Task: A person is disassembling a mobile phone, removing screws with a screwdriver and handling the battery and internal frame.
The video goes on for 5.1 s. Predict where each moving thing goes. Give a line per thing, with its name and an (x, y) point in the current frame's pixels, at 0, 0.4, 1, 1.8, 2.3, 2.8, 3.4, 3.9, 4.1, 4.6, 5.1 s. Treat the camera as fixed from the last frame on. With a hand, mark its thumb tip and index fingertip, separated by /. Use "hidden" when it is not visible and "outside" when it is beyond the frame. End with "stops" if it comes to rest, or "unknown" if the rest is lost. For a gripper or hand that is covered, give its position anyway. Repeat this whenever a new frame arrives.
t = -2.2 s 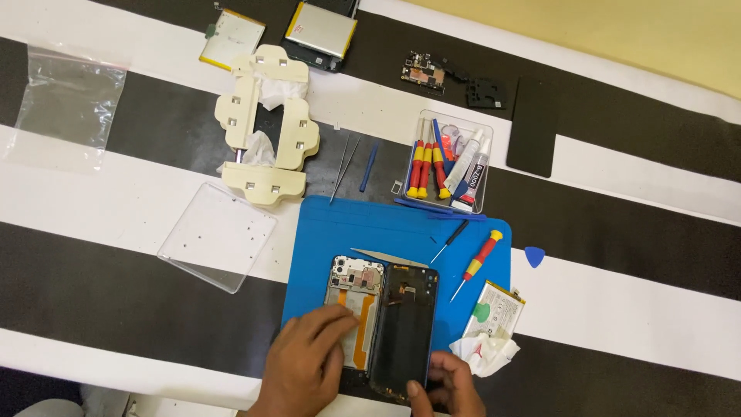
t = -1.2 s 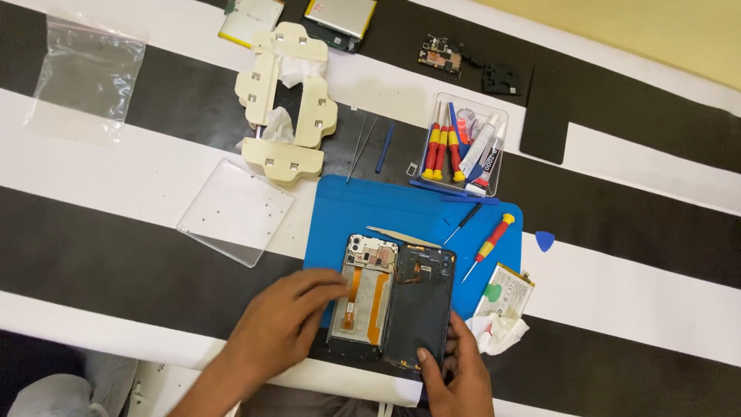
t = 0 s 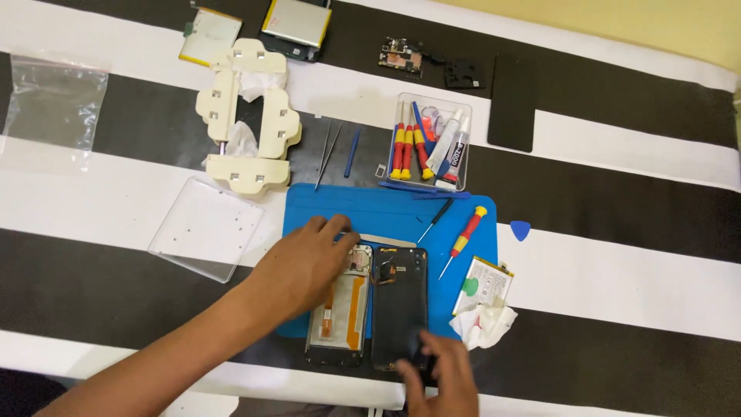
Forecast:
opened phone body with orange flex cables: (340, 306) (339, 308) (340, 307) (331, 325) (330, 327) (334, 327) (349, 322) (359, 311) (356, 321) (356, 304) (357, 309)
black phone back cover: (399, 308) (400, 306) (408, 297) (383, 287) (374, 285) (367, 278) (365, 266) (367, 254) (366, 257) (369, 247) (372, 248)
silver tweezers: (387, 241) (387, 241) (387, 241) (387, 241) (387, 241) (387, 241) (387, 241) (377, 226) (376, 225) (376, 211) (375, 216)
left hand: (331, 290)/(355, 239) (339, 258)/(352, 228) (329, 273)/(330, 239) (305, 344)/(294, 278) (302, 348)/(288, 282) (294, 340)/(298, 274) (314, 344)/(298, 286) (328, 336)/(304, 289) (324, 338)/(302, 291) (316, 289)/(306, 250) (314, 288)/(310, 251)
right hand: (399, 362)/(421, 329) (350, 376)/(365, 354) (359, 372)/(368, 351) (379, 369)/(370, 337) (383, 378)/(385, 332) (378, 349)/(418, 312) (406, 342)/(402, 309) (392, 347)/(413, 284) (388, 360)/(416, 298) (393, 341)/(412, 285) (393, 342)/(419, 283)

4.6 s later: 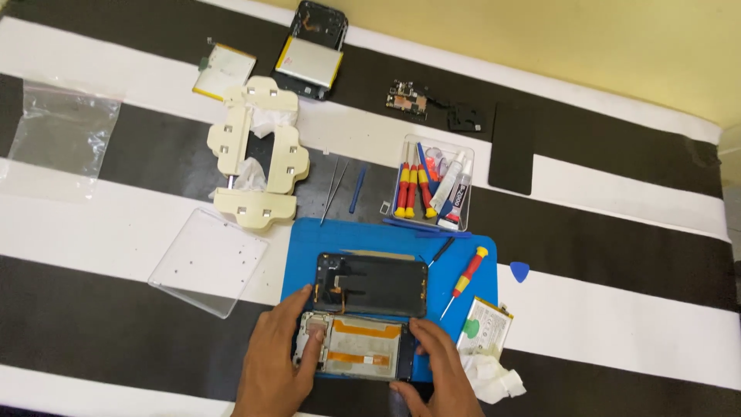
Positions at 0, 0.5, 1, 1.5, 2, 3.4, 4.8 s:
opened phone body with orange flex cables: (357, 346) (355, 354) (353, 359) (355, 361) (356, 348) stops
left hand: (318, 331)/(309, 289) (316, 330)/(313, 291) (318, 328)/(309, 290) (315, 331)/(307, 294) (331, 348)/(316, 311) (329, 344)/(319, 311) (172, 282)/(174, 278)
right hand: (392, 385)/(412, 327) (392, 386)/(419, 324) (395, 389)/(428, 313) (394, 383)/(423, 320) (400, 382)/(416, 349) (399, 384)/(410, 353) (456, 271)/(476, 244)

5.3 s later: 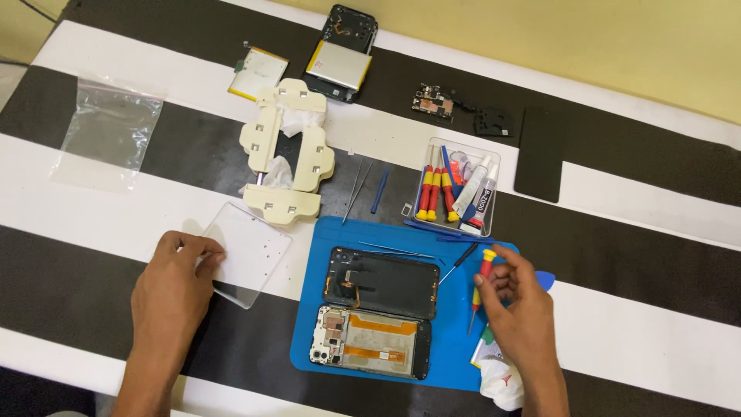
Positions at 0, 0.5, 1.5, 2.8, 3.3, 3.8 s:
red and yellow screwdriver: (480, 285) (524, 315) (479, 394) (473, 392) (530, 390) (508, 351)
crumpled white tissue: (500, 382) (500, 382) (500, 382) (500, 382) (500, 382) outside
left hand: (214, 258)/(216, 257) (323, 328)/(321, 331) (402, 357)/(399, 364) (401, 356)/(398, 358) (402, 371)/(402, 348) outside
right hand: (478, 282)/(494, 248) (528, 319)/(577, 292) (486, 375)/(488, 394) (482, 381)/(483, 397) (565, 381)/(574, 396) (525, 354)/(564, 360)

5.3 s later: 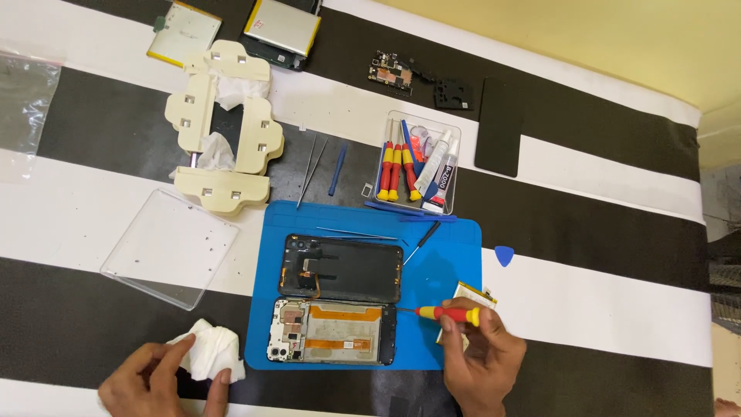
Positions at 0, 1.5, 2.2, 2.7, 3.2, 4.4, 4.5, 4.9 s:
red and yellow screwdriver: (443, 314) (413, 309) (418, 307) (427, 306) (421, 310) stops
crumpled white tissue: (212, 351) (141, 236) (154, 241) (136, 235) stops
clear plastic lid with screws: (169, 249) (179, 250) (190, 258) stops
left hand: (225, 366)/(193, 339) (123, 243)/(123, 230) (136, 246)/(137, 233) (112, 244)/(113, 233) (97, 248)/(114, 226) stops
right hand: (444, 323)/(466, 307) (422, 318)/(422, 304) (418, 319)/(427, 302) (418, 321)/(434, 306) (431, 319)/(429, 306) (418, 319)/(431, 302) (431, 312)/(424, 312) (423, 310)/(424, 297)

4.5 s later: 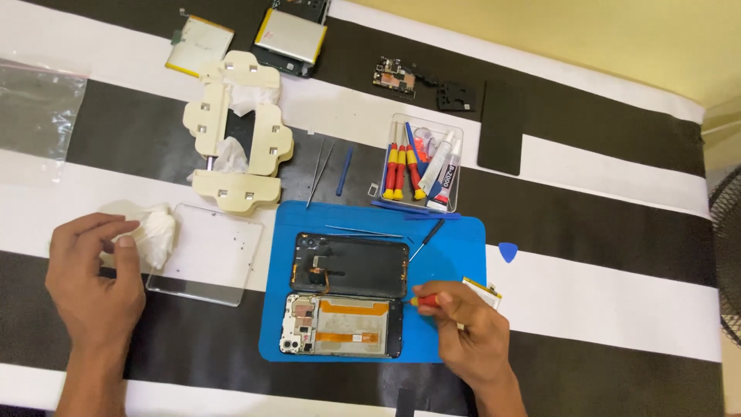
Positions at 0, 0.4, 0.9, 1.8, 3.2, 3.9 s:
red and yellow screwdriver: (426, 301) (421, 299) (262, 215) (249, 218) (455, 363) (454, 382)
left hand: (122, 240)/(134, 227) (122, 241)/(133, 229) (117, 243)/(130, 231) (118, 244)/(131, 233) (365, 376)/(388, 344) (368, 380)/(388, 348)
right hand: (434, 305)/(427, 304) (427, 302)/(426, 288) (260, 223)/(276, 206) (249, 222)/(262, 202) (467, 373)/(504, 389) (465, 388)/(500, 402)

